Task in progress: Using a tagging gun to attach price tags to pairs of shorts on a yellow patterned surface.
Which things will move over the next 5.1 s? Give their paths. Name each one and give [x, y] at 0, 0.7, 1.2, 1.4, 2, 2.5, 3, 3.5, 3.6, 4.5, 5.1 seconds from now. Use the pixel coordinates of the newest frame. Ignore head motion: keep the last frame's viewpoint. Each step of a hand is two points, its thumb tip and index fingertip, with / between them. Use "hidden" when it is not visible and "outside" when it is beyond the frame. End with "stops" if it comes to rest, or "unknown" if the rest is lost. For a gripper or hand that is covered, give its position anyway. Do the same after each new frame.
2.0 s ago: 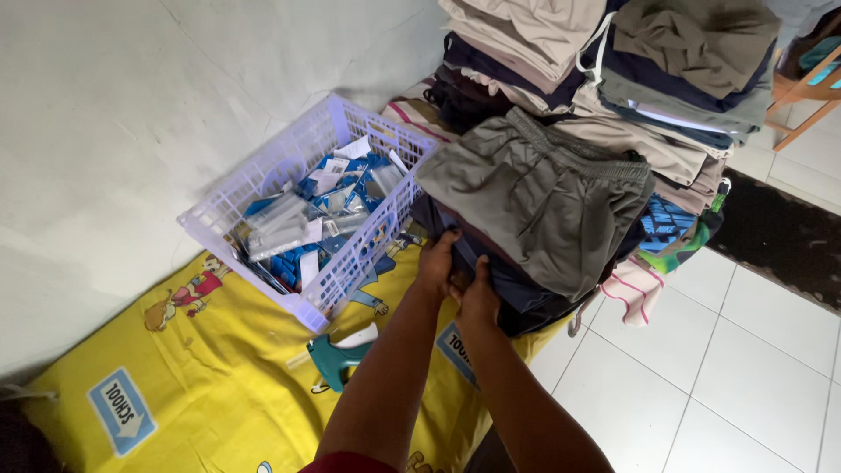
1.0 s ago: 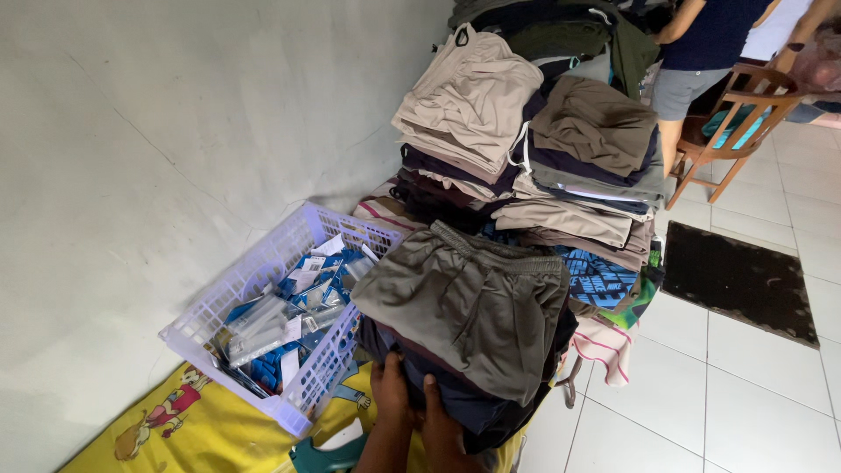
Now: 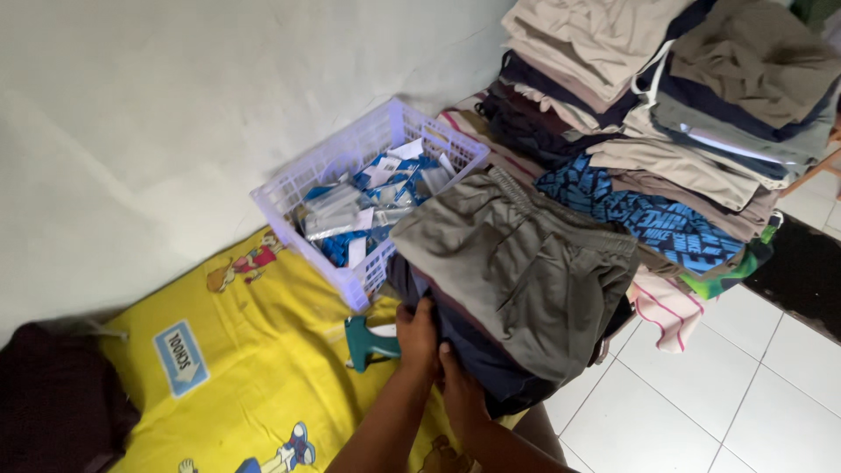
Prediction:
gray shorts: [519, 267] [496, 287] [499, 282] [489, 289] [438, 315] [385, 316] [213, 390] [217, 395] [221, 393] [257, 410] [218, 431]
stack of dark folded shorts: [473, 344] [440, 377] outside stops
left hand: [425, 299]/[423, 304] [398, 318]/[397, 323] [390, 331]/[376, 316] [392, 328]/[414, 314] [373, 340]/[381, 332] [339, 350]/[344, 339] [197, 455]/[197, 442] [244, 447]/[234, 421] [249, 453]/[235, 423] [193, 412]/[121, 425] [198, 434]/[146, 406]
right hand: [441, 359]/[443, 340] [410, 384]/[400, 397] [446, 327]/[439, 291] [449, 317]/[432, 293] [353, 407]/[364, 333] [340, 349]/[361, 282] [203, 448]/[177, 398] outside/[245, 439] [299, 440]/[264, 430] [337, 357]/[317, 341] [316, 455]/[287, 428]

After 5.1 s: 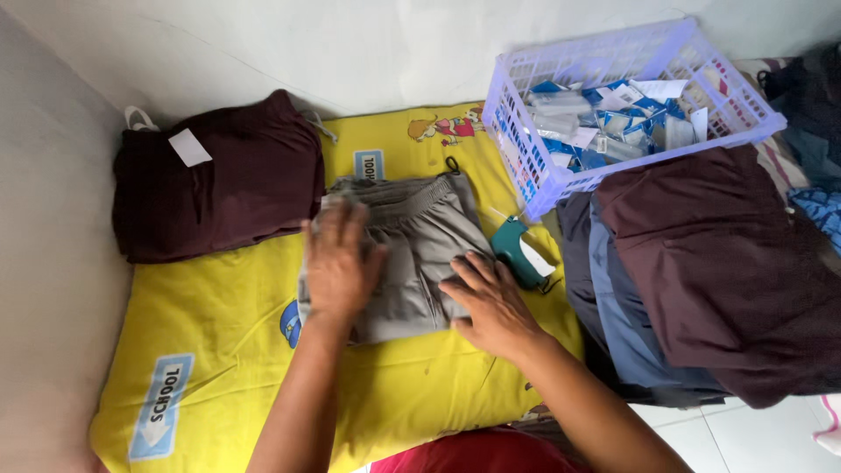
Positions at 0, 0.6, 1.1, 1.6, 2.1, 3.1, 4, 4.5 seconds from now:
left hand: [383, 251]/[363, 207] [449, 290]/[439, 246] [437, 291]/[414, 284] [420, 285]/[409, 281] [397, 281]/[398, 274] [392, 265]/[379, 265] [415, 272]/[397, 277] [404, 269]/[400, 263]
right hand: [456, 322]/[444, 288] [518, 280]/[516, 238] [527, 229]/[525, 225] [562, 165]/[563, 160] [531, 156]/[548, 148] [561, 167]/[564, 157] [554, 160]/[544, 154] [539, 145]/[525, 132]

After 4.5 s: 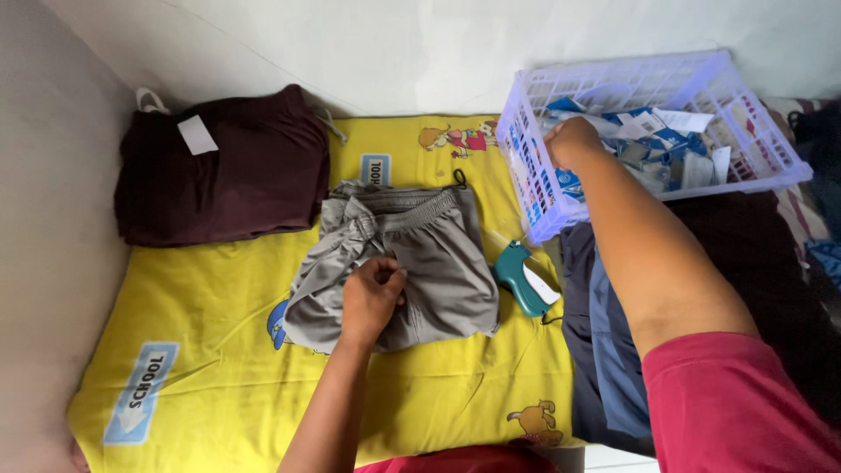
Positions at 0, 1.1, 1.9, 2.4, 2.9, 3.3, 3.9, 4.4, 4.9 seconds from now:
teal tagging gun: [523, 277] [523, 277] [523, 277] [523, 277] [523, 277] [523, 277] [523, 277] [523, 277] [500, 270]
blue Adidas tag: hidden [449, 235] [443, 254] [425, 251] [430, 248] [423, 275] [406, 293] stops
right hand: [556, 159]/[544, 145] [476, 233]/[478, 211] [457, 260]/[466, 251] [415, 275]/[418, 269] [419, 269]/[422, 263] [427, 293]/[438, 258] [411, 288]/[406, 257] [400, 280]/[400, 253] [490, 276]/[493, 248]

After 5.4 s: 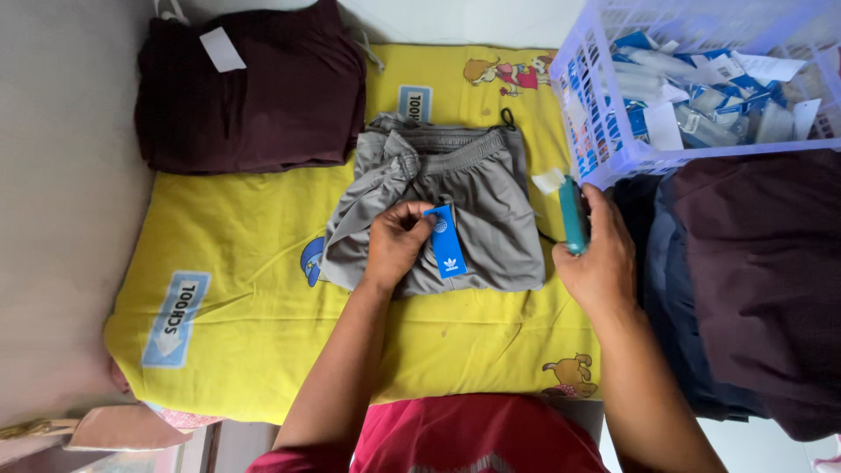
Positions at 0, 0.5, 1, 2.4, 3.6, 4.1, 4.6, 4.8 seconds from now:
teal tagging gun: [573, 217] [468, 255] [462, 250] [464, 245] [471, 251] stops
blue Adidas tag: [447, 240] [447, 246] [447, 248] [449, 246] [450, 251] [448, 258] stops
left hand: [437, 221]/[436, 212] [437, 223]/[437, 209] [436, 222]/[436, 210] [430, 227]/[441, 213] [440, 220]/[445, 214] [446, 231]/[448, 223] stops
right hand: [565, 246]/[584, 186] [475, 258]/[456, 220] [473, 253]/[455, 219] [468, 235]/[469, 219] [460, 237]/[467, 227] [460, 238]/[465, 230] [460, 243]/[470, 233] [463, 245]/[473, 238]

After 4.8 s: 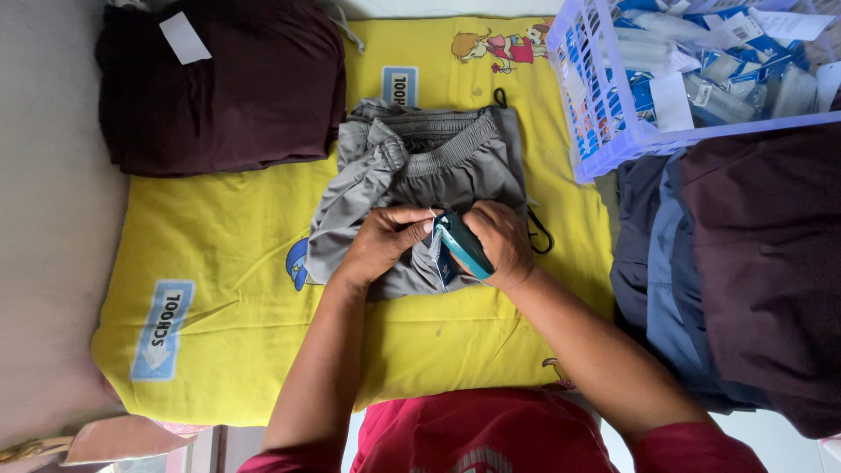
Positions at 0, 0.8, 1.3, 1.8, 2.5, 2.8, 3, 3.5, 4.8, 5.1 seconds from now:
gray shorts: [419, 201] [419, 197] [433, 205] [427, 198] [260, 112] [246, 91] [246, 89] [234, 95] [222, 77] [222, 77]
teal tagging gun: [464, 244] [503, 245] [555, 207] [566, 207] stops
blue Adidas tag: [440, 252] [427, 231] [436, 234] [441, 233] [273, 159] [250, 121] [244, 108] [230, 114] stops
left hand: [436, 228]/[440, 215] [432, 218]/[433, 209] [355, 200]/[305, 179] [346, 163]/[347, 161] [92, 44]/[85, 60] [90, 24]/[78, 33] [94, 27]/[72, 31] [201, 52]/[186, 21] [204, 126]/[212, 119] [459, 209]/[480, 192]
right hand: [455, 236]/[466, 228] [519, 244]/[508, 224] [555, 233]/[571, 196] [461, 158]/[496, 125] [312, 48]/[326, 39] [285, 18]/outside [285, 16]/[299, 1] [218, 65]/[225, 32] [399, 240]/[405, 204] [547, 253]/[561, 225]

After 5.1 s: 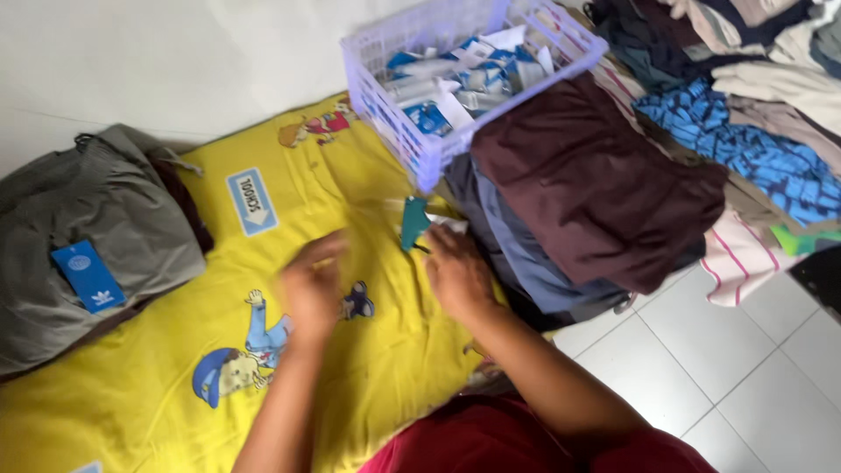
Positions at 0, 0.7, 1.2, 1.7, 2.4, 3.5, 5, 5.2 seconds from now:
maroon shorts: [598, 181] [594, 176] [568, 195] [354, 247] [330, 277] [324, 283] [335, 283] [337, 284]
left hand: [330, 259]/[339, 238] [506, 166]/[495, 183] [468, 194]/[485, 188] [327, 219]/[342, 211] [247, 294]/[236, 245] [321, 289]/[308, 286] [308, 300]/[312, 276] [315, 304]/[312, 279]
right hand: [426, 261]/[423, 234] [527, 219]/[539, 179] [512, 219]/[510, 188] [350, 325]/[331, 324] [324, 324]/[307, 292] [337, 187]/[339, 184] [440, 122]/[449, 109] [441, 126]/[454, 109]

